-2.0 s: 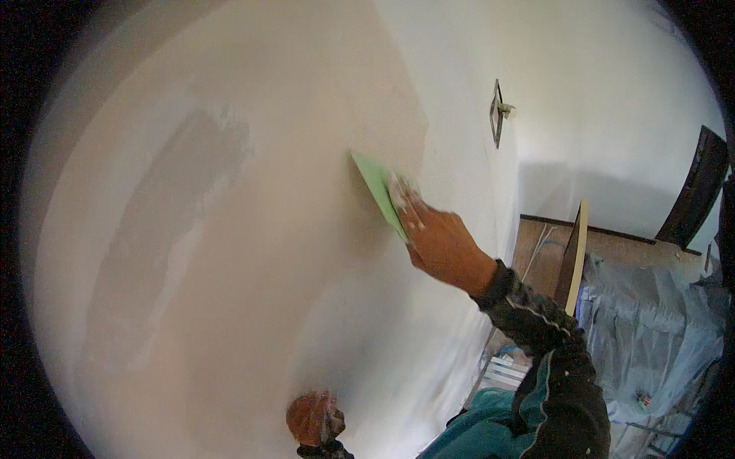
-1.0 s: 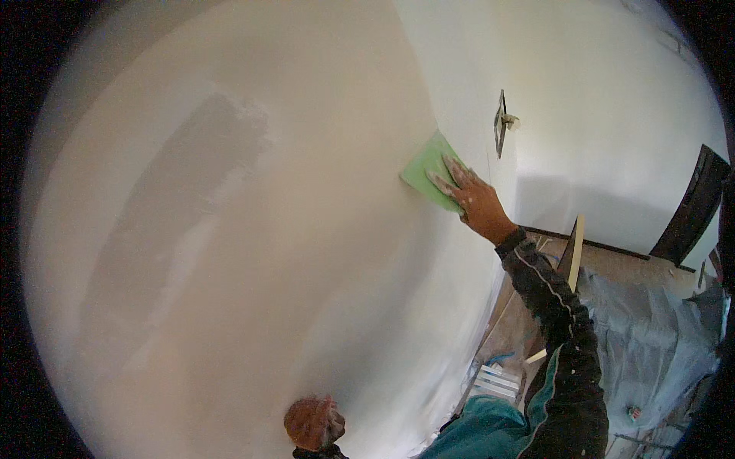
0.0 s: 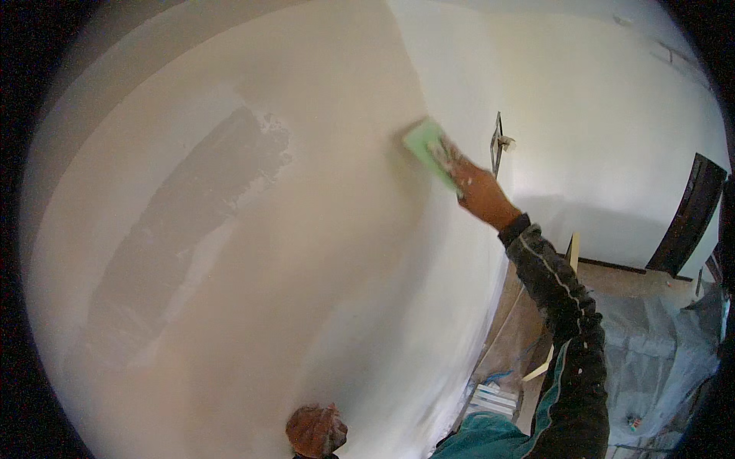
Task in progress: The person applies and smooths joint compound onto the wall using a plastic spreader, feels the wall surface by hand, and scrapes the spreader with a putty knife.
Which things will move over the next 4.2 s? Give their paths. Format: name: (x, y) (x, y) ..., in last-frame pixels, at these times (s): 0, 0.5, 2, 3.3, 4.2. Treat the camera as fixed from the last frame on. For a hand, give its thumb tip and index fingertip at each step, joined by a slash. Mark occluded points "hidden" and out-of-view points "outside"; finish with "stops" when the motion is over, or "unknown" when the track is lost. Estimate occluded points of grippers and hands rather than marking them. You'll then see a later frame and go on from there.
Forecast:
green plastic spreader: (432, 150) (413, 71) (360, 14) (437, 159) (400, 2)
left hand: (335, 416)/(334, 407) (350, 404)/(349, 393) (318, 427)/(316, 417) (346, 373)/(343, 361) (344, 329)/(343, 322)
right hand: (463, 182)/(435, 142) (454, 101)/(424, 71) (407, 53)/(386, 19) (450, 185)/(432, 162) (434, 23)/(416, 3)

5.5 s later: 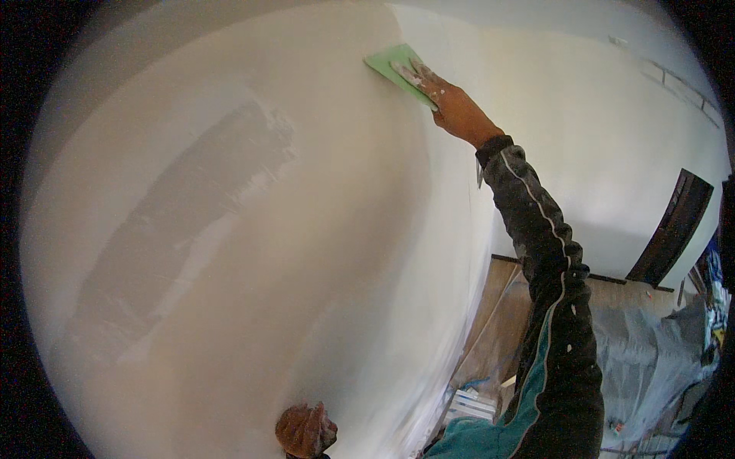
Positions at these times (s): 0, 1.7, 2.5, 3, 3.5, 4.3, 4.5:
green plastic spreader: (401, 71) (411, 136) (406, 102) (457, 217) (405, 249) (402, 251) (397, 248)
left hand: (322, 416)/(320, 407) (230, 319)/(231, 305) (233, 351)/(229, 338) (223, 384)/(218, 368) (230, 382)/(213, 355) (187, 308)/(192, 254) (152, 132)/(184, 68)
right hand: (435, 108)/(410, 72) (435, 158)/(404, 133) (434, 109)/(431, 99) (462, 236)/(462, 226) (409, 271)/(405, 262) (392, 274)/(399, 265) (398, 267)/(399, 262)

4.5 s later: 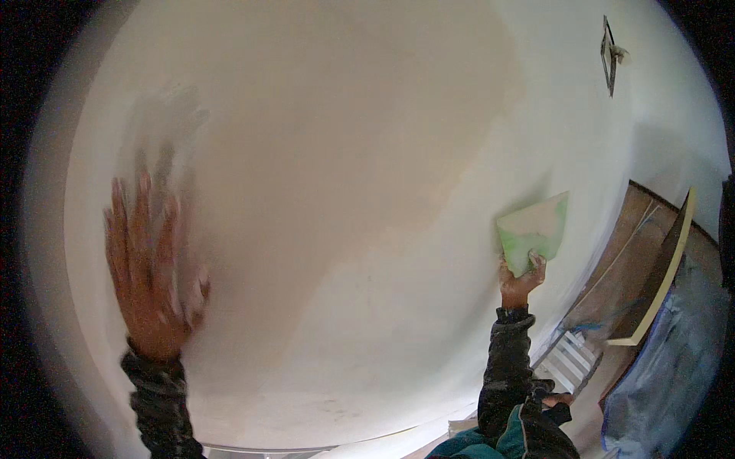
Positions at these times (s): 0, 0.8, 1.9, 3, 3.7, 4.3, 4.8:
left hand: (200, 262)/(177, 194) (352, 166)/(375, 73) (355, 131)/(384, 62) (334, 67)/(336, 8) (320, 22)/outside (290, 13)/outside outside
right hand: (531, 257)/(534, 248) (526, 255)/(532, 248) (530, 252)/(539, 244) (519, 251)/(531, 246) (540, 249)/(539, 241) stops

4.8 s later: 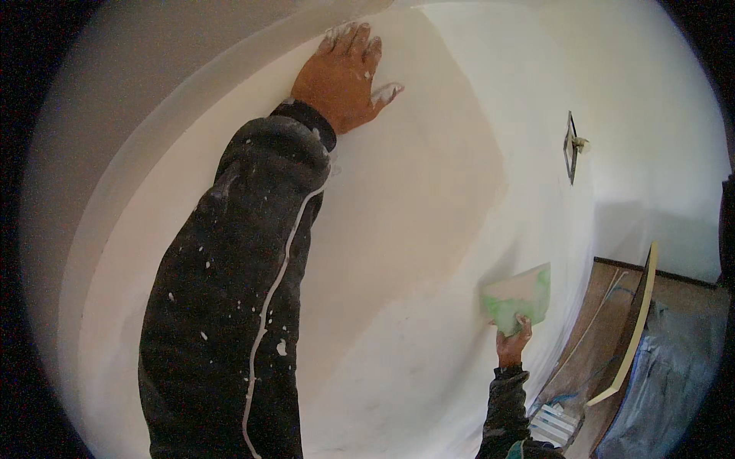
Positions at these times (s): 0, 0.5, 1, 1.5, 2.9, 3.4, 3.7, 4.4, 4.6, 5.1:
green plastic spreader: (517, 298) (523, 294) (519, 298) (501, 312) (511, 339) (507, 333) stops
left hand: (394, 82)/(377, 36) (367, 157)/(346, 99) (252, 292)/(246, 222) (198, 344)/(166, 288) (348, 130)/(384, 68) (379, 114)/(399, 55) (377, 118)/(394, 57) (369, 112)/(384, 43) (366, 109)/(386, 47) (366, 103)/(406, 52)
right hand: (523, 317)/(520, 313) (528, 314)/(522, 309) (522, 315)/(521, 308) (509, 327)/(506, 315) (502, 362)/(509, 351) (490, 358)/(504, 351) (485, 359)/(502, 350) (504, 353)/(503, 343) (507, 352)/(505, 342) (486, 362)/(501, 350)

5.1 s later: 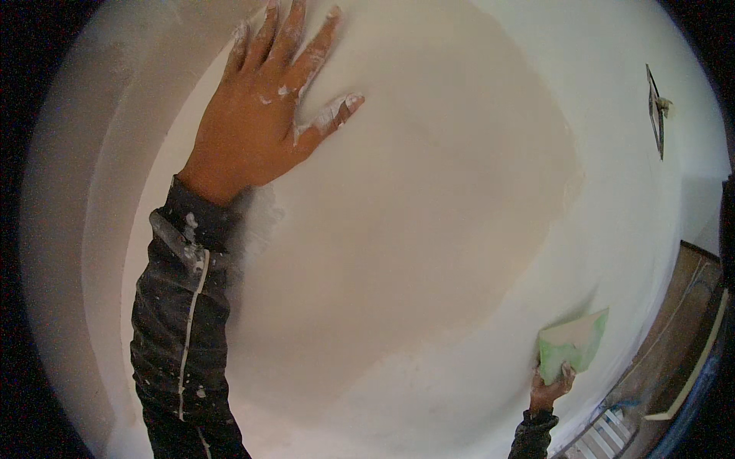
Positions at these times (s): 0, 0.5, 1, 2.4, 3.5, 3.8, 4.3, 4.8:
green plastic spreader: (572, 343) (572, 343) (572, 344) (573, 344) (576, 334) (612, 226) outside outside
right hand: (544, 370)/(563, 360) (544, 368)/(564, 364) (540, 368)/(561, 361) (542, 370)/(564, 363) (556, 352)/(573, 347) (621, 280)/(619, 253) outside (517, 2)/outside

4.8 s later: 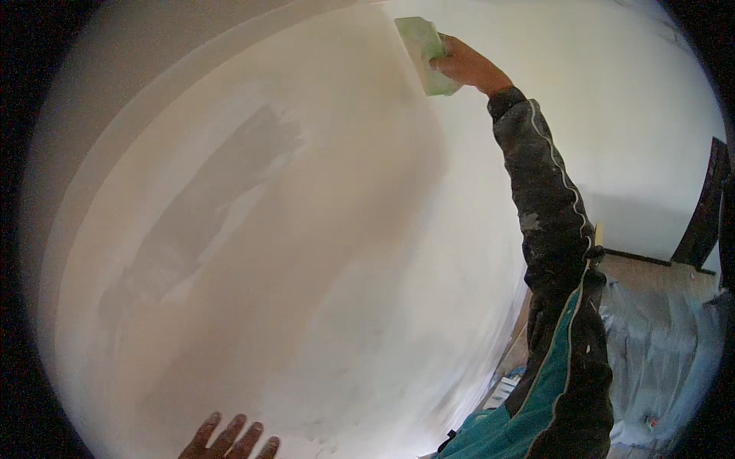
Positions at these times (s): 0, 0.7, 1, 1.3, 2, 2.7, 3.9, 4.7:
green plastic spreader: (425, 56) (346, 14) (422, 14) (422, 29) (393, 87) (369, 61) (302, 49) (287, 192)
right hand: (428, 66)/(418, 50) (355, 62)/(365, 21) (440, 72)/(427, 23) (433, 62)/(435, 29) (404, 129)/(404, 81) (382, 108)/(377, 68) (326, 98)/(319, 66) (354, 241)/(330, 197)

